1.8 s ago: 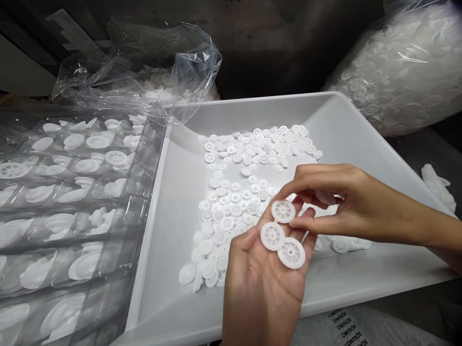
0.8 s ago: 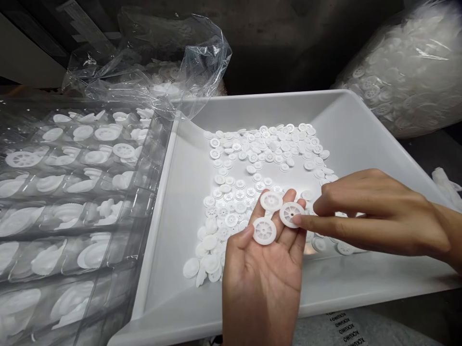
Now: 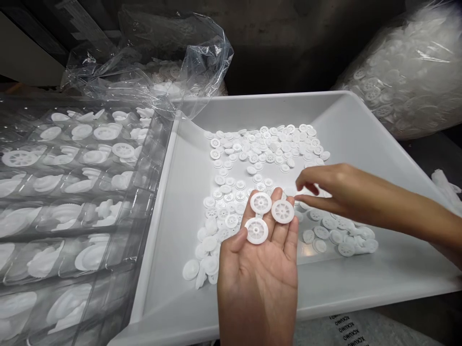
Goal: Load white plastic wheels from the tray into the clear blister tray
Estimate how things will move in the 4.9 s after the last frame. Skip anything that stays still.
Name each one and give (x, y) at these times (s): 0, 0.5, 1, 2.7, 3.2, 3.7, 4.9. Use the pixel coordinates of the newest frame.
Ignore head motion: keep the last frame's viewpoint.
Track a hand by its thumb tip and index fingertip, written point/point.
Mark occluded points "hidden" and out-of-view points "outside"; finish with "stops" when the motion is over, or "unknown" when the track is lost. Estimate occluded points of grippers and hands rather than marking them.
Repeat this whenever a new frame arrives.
handful of white plastic wheels: (266, 214) (263, 215) (262, 216) (252, 217) (277, 231) (324, 260) (299, 277)
left hand: (246, 218)/(251, 195) (242, 219)/(249, 194) (245, 225)/(244, 195) (246, 225)/(241, 196) unknown
right hand: (296, 201)/(304, 199) (291, 220)/(291, 218) unknown

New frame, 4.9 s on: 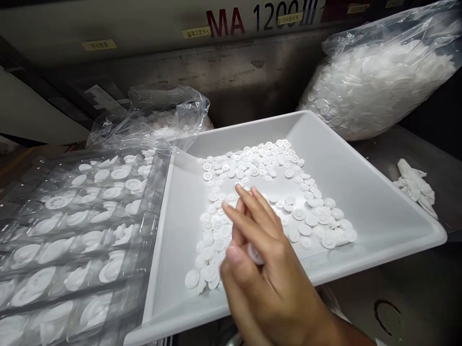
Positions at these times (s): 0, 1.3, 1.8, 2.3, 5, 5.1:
white plastic wheel: hidden (265, 240) (271, 238) (267, 239) (86, 59) hidden
left hand: (226, 233)/(240, 208) (233, 227)/(232, 200) (237, 226)/(235, 200) (231, 228)/(232, 200) (254, 235)/(240, 211) (252, 235)/(237, 212)
right hand: (232, 241)/(223, 200) (268, 242)/(263, 235) (283, 237)/(278, 220) (270, 270)/(258, 269) (141, 115)/(113, 76) (162, 128)/(146, 105)

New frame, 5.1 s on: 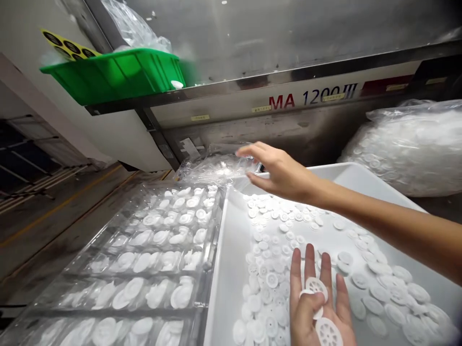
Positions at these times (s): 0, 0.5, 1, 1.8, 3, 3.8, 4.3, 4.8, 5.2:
handful of white plastic wheels: (318, 309) (312, 303) (312, 301) (310, 305) (313, 305) (312, 302) (316, 304) stops
white plastic wheel: hidden hidden hidden (331, 286) (327, 287) (327, 290) (337, 304) (341, 308) (336, 304)
left hand: (317, 288)/(288, 255) (313, 279)/(285, 244) (312, 279)/(287, 244) (304, 280)/(279, 243) (309, 280)/(280, 246) (303, 279)/(286, 243) (288, 278)/(291, 242) (293, 279)/(291, 243) (292, 280)/(292, 243)
right hand: (248, 175)/(242, 159) (338, 284)/(333, 271) (328, 284)/(325, 274) (325, 282)/(330, 284) (323, 269)/(323, 280) (329, 283)/(328, 285) (343, 301)/(327, 287) (345, 307)/(330, 285) (339, 302)/(327, 288)

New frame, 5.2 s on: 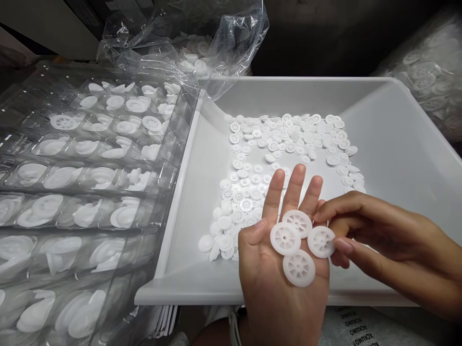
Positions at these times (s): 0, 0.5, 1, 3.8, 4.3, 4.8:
handful of white plastic wheels: (295, 244) (294, 250) (342, 245) hidden hidden hidden
white plastic wheel: (321, 241) (318, 238) (319, 229) hidden hidden hidden
handful of white plastic wheels: hidden hidden hidden hidden (340, 233) (349, 202)
left hand: (268, 214)/(279, 168) (272, 218)/(291, 171) (320, 236)/(322, 171) unknown
right hand: (326, 240)/(313, 224) (414, 223)/(367, 179) (404, 199)/(350, 155) (295, 241)/(282, 219) (342, 239)/(340, 229) (324, 218)/(337, 228)

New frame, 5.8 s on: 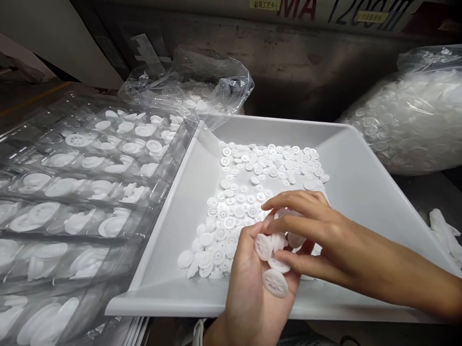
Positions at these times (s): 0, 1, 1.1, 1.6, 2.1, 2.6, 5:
handful of white plastic wheels: (275, 255) (283, 248) (282, 248) (283, 248) (283, 249) (282, 250) hidden
left hand: (267, 217)/(278, 210) (274, 214)/(281, 194) (270, 213)/(281, 197) stops
right hand: (279, 258)/(266, 241) (286, 225)/(277, 201) (286, 227)/(276, 196) (305, 234)/(287, 195) (312, 221)/(304, 211) (318, 214)/(314, 227) (307, 234)/(296, 217)

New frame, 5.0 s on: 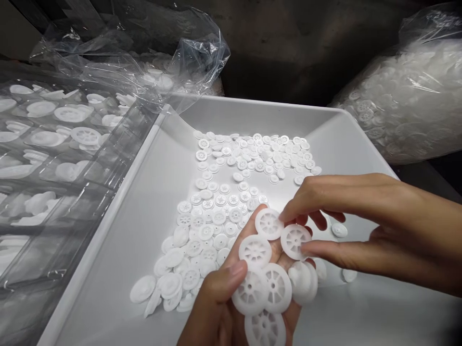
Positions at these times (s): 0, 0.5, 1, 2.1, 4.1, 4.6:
handful of white plastic wheels: hidden (267, 279) (273, 282) (266, 283) (261, 275) (258, 275)
right hand: (304, 262)/(288, 235) (312, 274)/(286, 251) (286, 203)/(273, 212) (311, 276)/(283, 239) unknown

